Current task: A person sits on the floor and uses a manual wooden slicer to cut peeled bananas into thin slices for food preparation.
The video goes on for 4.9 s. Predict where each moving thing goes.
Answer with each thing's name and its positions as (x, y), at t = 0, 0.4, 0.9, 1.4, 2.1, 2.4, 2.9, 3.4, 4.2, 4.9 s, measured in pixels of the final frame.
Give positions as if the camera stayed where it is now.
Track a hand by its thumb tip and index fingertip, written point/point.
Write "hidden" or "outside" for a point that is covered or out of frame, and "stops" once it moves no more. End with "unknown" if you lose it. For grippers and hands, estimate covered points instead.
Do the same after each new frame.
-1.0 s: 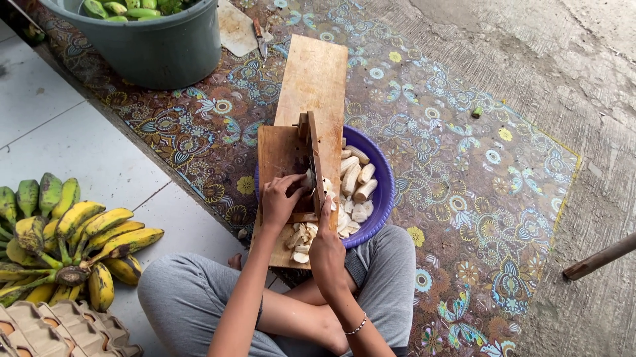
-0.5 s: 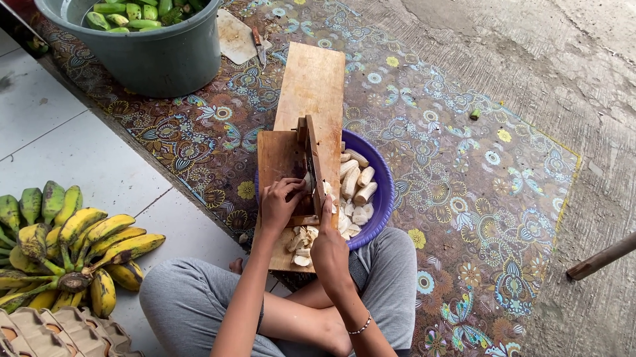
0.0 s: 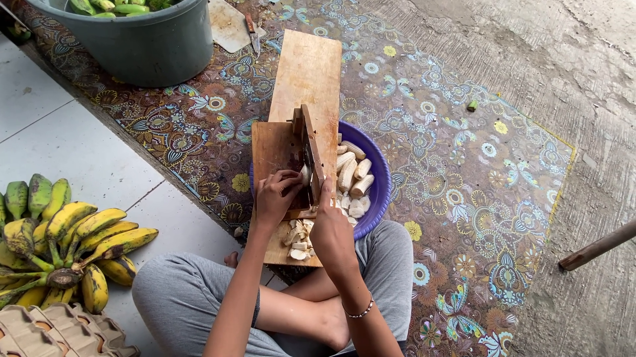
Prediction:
left hand: (303, 185)/(304, 181) (301, 186)/(303, 181) (301, 186)/(303, 179) (297, 179)/(300, 177) (300, 181)/(302, 181) (300, 183)/(302, 182) (300, 182)/(303, 181) (301, 184)/(304, 181) (291, 193)/(304, 184) (287, 194)/(302, 181)
right hand: (331, 227)/(328, 179) (325, 233)/(327, 191) (325, 235)/(325, 196) (323, 239)/(325, 200) (327, 231)/(329, 187) (326, 234)/(326, 196) (326, 229)/(329, 188) (323, 231)/(328, 187) (327, 226)/(329, 181) (320, 236)/(324, 197)

